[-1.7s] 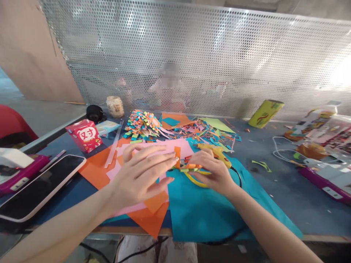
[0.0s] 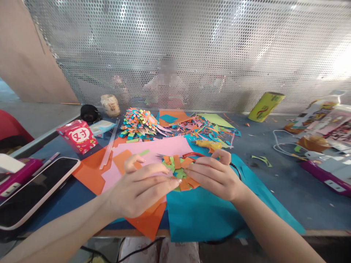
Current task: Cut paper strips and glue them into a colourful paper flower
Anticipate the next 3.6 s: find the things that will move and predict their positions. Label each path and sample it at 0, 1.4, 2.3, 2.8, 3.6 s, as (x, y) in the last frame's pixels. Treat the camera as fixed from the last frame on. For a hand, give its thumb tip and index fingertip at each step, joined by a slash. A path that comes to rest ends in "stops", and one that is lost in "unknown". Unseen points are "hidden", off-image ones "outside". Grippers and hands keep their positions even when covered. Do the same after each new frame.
colourful paper flower: (181, 174) (172, 176) (175, 171) (174, 172) (169, 166)
left hand: (157, 186)/(177, 185) (165, 159)/(160, 147) (167, 168)/(162, 148) (160, 162)/(159, 141) (154, 148)/(148, 130)

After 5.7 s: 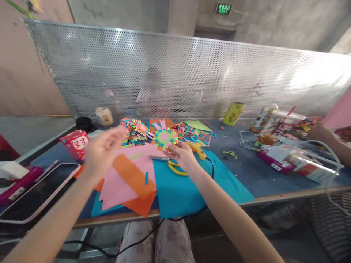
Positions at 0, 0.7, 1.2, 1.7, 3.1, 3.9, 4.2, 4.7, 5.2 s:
colourful paper flower: (164, 137) (161, 148) (169, 133) (163, 147) stops
pink paper sheet: (116, 191) (116, 191) (116, 191) (116, 191) (116, 191) (110, 184) (110, 184) (111, 183) (114, 185)
left hand: (120, 138)/(125, 127) (163, 180)/(171, 181) unknown
right hand: (167, 144)/(172, 143) (164, 153)/(165, 147) (172, 134)/(174, 135) (128, 198)/(124, 178) (124, 194)/(118, 188) (122, 196)/(116, 186) (121, 196)/(117, 187) (120, 196)/(118, 188) (125, 184)/(127, 188)

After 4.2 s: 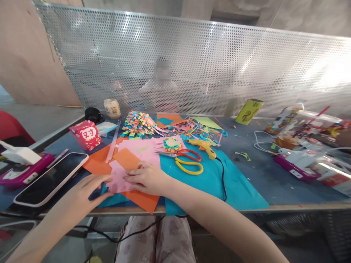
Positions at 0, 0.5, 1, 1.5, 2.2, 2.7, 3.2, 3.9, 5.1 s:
pink paper sheet: (118, 179) (119, 178) (122, 181) (121, 171) (128, 171) (127, 172) (129, 172) (131, 172) hidden
left hand: (111, 193)/(112, 177) (111, 192)/(119, 187) (113, 187)/(113, 184) (112, 181)/(123, 180) (106, 181)/(120, 184) (122, 180)/(120, 178) (121, 179)/(124, 182) (124, 173)/(126, 177) unknown
right hand: (128, 189)/(123, 180) (127, 190)/(124, 182) (132, 178)/(134, 183) (132, 184)/(125, 176) (136, 174)/(133, 173) (135, 181)/(132, 176) (136, 176)/(134, 175) (136, 176)/(132, 173) (141, 192)/(132, 173)

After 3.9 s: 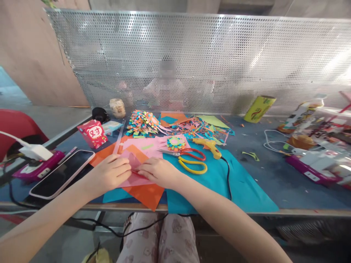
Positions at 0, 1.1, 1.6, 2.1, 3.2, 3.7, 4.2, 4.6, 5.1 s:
pink paper sheet: (133, 169) hidden (127, 143) (116, 154) (123, 157) (124, 155) stops
small teal paper sheet: (116, 195) (116, 195) (116, 195) (116, 195) (116, 195) (116, 195) (123, 187) (120, 187) (118, 187)
right hand: (139, 173)/(136, 170) (143, 190)/(135, 171) (137, 183)/(134, 169) (154, 164)/(152, 156) (130, 189)/(129, 183) unknown

